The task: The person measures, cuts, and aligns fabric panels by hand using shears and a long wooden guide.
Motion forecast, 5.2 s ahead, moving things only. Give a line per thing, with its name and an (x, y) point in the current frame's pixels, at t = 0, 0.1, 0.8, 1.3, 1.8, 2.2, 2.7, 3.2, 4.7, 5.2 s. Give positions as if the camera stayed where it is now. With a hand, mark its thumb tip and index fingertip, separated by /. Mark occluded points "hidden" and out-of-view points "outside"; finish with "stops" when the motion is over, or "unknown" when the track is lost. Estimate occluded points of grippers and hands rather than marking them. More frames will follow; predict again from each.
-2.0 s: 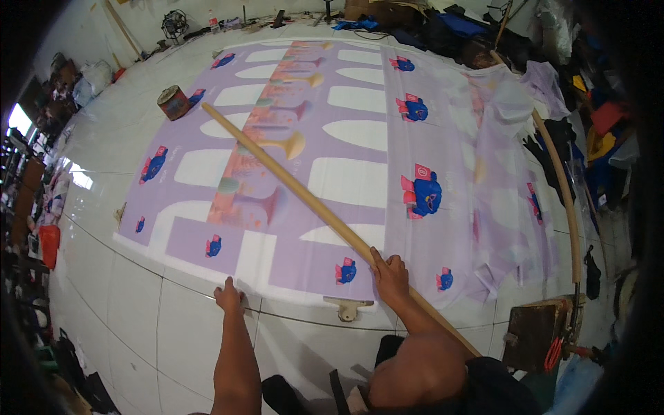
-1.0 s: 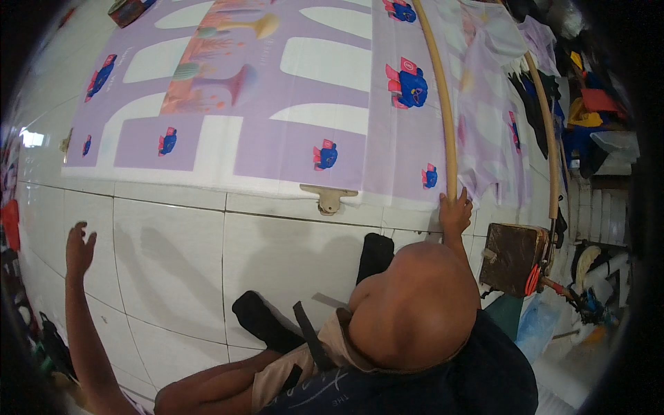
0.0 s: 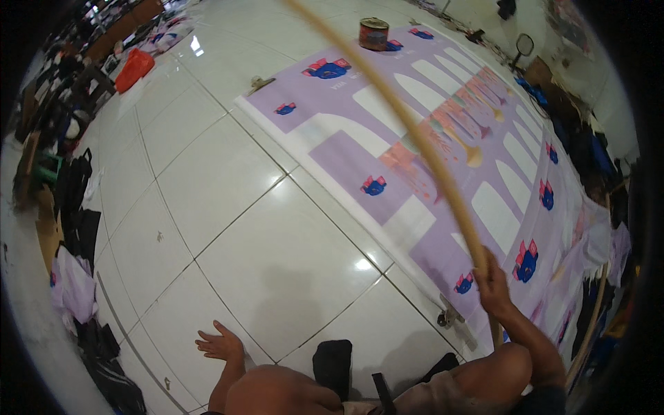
long tan cardboard tube: (420, 142) (332, 160) (241, 256) stops
large black shears: hidden hidden hidden hidden outside (437, 409) (439, 405) (437, 368) (440, 346) (439, 343)
left hand: (215, 324)/(199, 335) (214, 326)/(197, 337) (227, 324)/(209, 329) (230, 286)/(214, 286) (287, 186)/(286, 172) (453, 269)/(458, 257) (449, 323)/(457, 316) (448, 323)/(457, 316) (454, 323)/(458, 321) (452, 323)/(454, 322)
right hand: (475, 276)/(479, 256) (426, 270)/(427, 249) (335, 264)/(335, 247) (525, 333)/(531, 329) (429, 409)/(437, 414) (413, 408)/(425, 404) (421, 410)/(420, 411) (428, 383)/(419, 387) (429, 358)/(418, 368) (427, 352)/(417, 362)

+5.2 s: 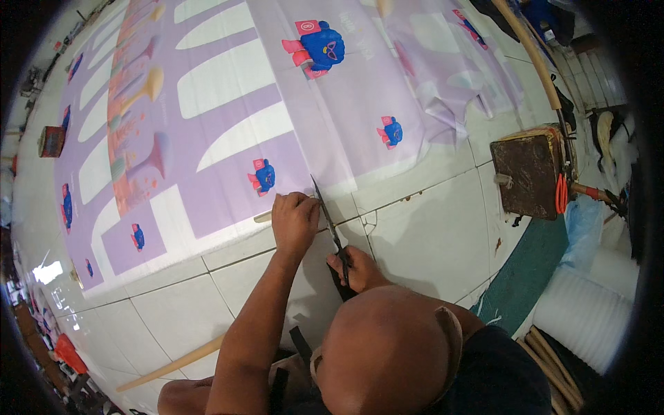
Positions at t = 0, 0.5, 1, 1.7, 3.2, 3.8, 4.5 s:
large black shears: (333, 230) (330, 224) (327, 216) (332, 214) (299, 132) (283, 92) (260, 38)
left hand: (315, 207)/(315, 203) (315, 212)/(315, 206) (315, 224)/(315, 206) (326, 233)/(320, 204) (327, 232)/(324, 202) (330, 236)/(324, 206) (326, 238)/(325, 211)
right hand: (330, 256)/(341, 266) (326, 252)/(339, 261) (323, 241)/(336, 256) (330, 233)/(344, 252) (290, 149)/(305, 172) (272, 102)/(289, 126) (249, 46)/(267, 61)

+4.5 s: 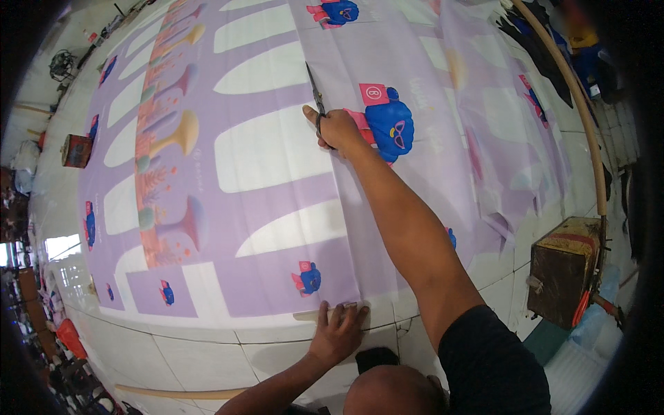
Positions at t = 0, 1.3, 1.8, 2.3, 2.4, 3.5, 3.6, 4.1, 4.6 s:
large black shears: (317, 101) (312, 83) (312, 83) (302, 45) (300, 38) (286, 8) (287, 10) (294, 14) (293, 11)
left hand: (359, 331)/(364, 308) (328, 160)/(296, 132) (332, 174)/(297, 147) (333, 177)/(299, 157) (332, 180)/(300, 159) (266, 24)/(252, 16) (270, 24)/(256, 17) (274, 29)/(260, 20) unknown
right hand: (304, 109)/(323, 132) (302, 94)/(317, 117) (300, 97)/(313, 111) (291, 54)/(308, 70) (288, 46)/(306, 62) (278, 15)/(292, 28) (280, 16)/(293, 28) (286, 20)/(296, 32) (287, 16)/(295, 28)

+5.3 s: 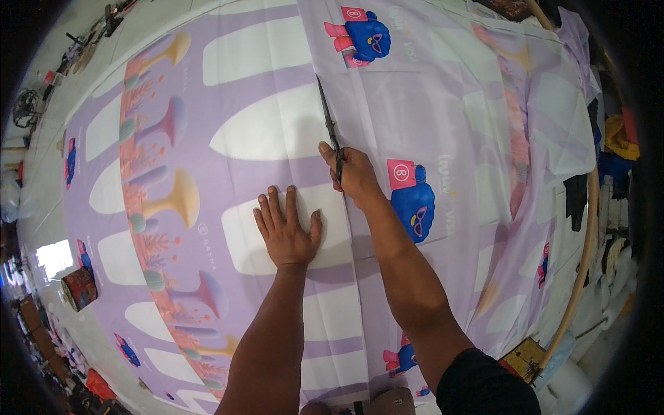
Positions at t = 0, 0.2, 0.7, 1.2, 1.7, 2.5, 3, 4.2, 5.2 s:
large black shears: (331, 127) (328, 126) (312, 75) (299, 45) (288, 25) outside (409, 96) (497, 383) (460, 405)
left hand: (314, 213)/(289, 189) (314, 214)/(288, 190) (315, 215)/(290, 190) (318, 219)/(291, 194) (318, 223)/(293, 198) (324, 230)/(298, 205) (317, 223)/(293, 199) outside outside
right hand: (320, 146)/(336, 170) (319, 147)/(335, 171) (307, 98)/(324, 121) (301, 71)/(316, 92) (296, 54)/(314, 73) (287, 7)/(300, 24) (399, 142)/(401, 141) (433, 337)/(449, 326) (440, 388)/(440, 388)

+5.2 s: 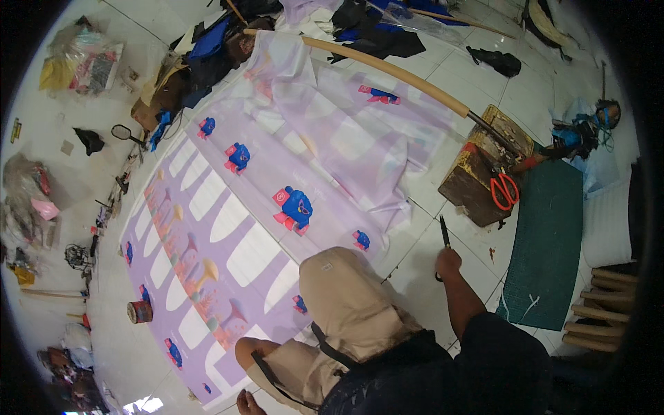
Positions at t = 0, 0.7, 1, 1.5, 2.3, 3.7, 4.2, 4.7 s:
large black shears: (446, 242) (432, 249) stops
sheer lilac printed fabric panel: (306, 150) (291, 167) (247, 200) (212, 270) (214, 358) (94, 121) (213, 173) (283, 195)
left hand: (249, 394)/(244, 391) (277, 377)/(266, 383) (292, 408)/(278, 398) outside/(90, 403) unknown
right hand: (439, 260)/(442, 261) (211, 247)/(224, 217) (167, 402)/(166, 374) unknown

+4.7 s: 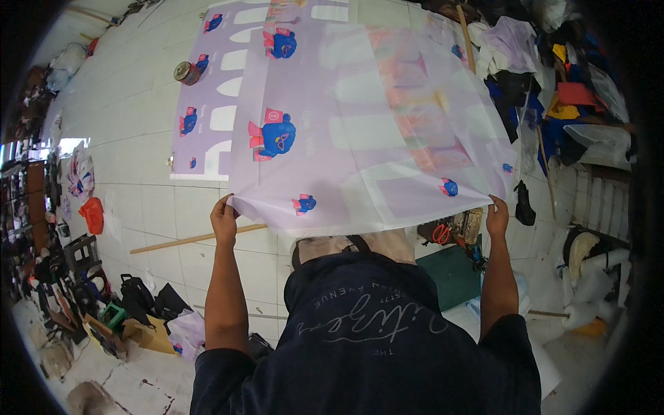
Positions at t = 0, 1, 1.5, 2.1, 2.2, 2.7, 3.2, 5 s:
sheer lilac printed fabric panel: (379, 124) (386, 88) (385, 75) (333, 74) (328, 70) (288, 61) (273, 34) (251, 104)
left hand: (230, 202)/(233, 195) (342, 147)/(342, 136) (308, 162)/(305, 158) (203, 255)/(206, 258) (160, 239)/(164, 241) (134, 180)/(137, 178) (110, 177)/(110, 179) (252, 63)/(258, 62)
right hand: (491, 202)/(490, 194) (416, 145)/(417, 147) (362, 115)/(362, 117) (418, 22)/(424, 30) (423, 8)/(438, 20) (310, 93)/(323, 92) (289, 51)/(297, 54) (195, 166)/(200, 170)

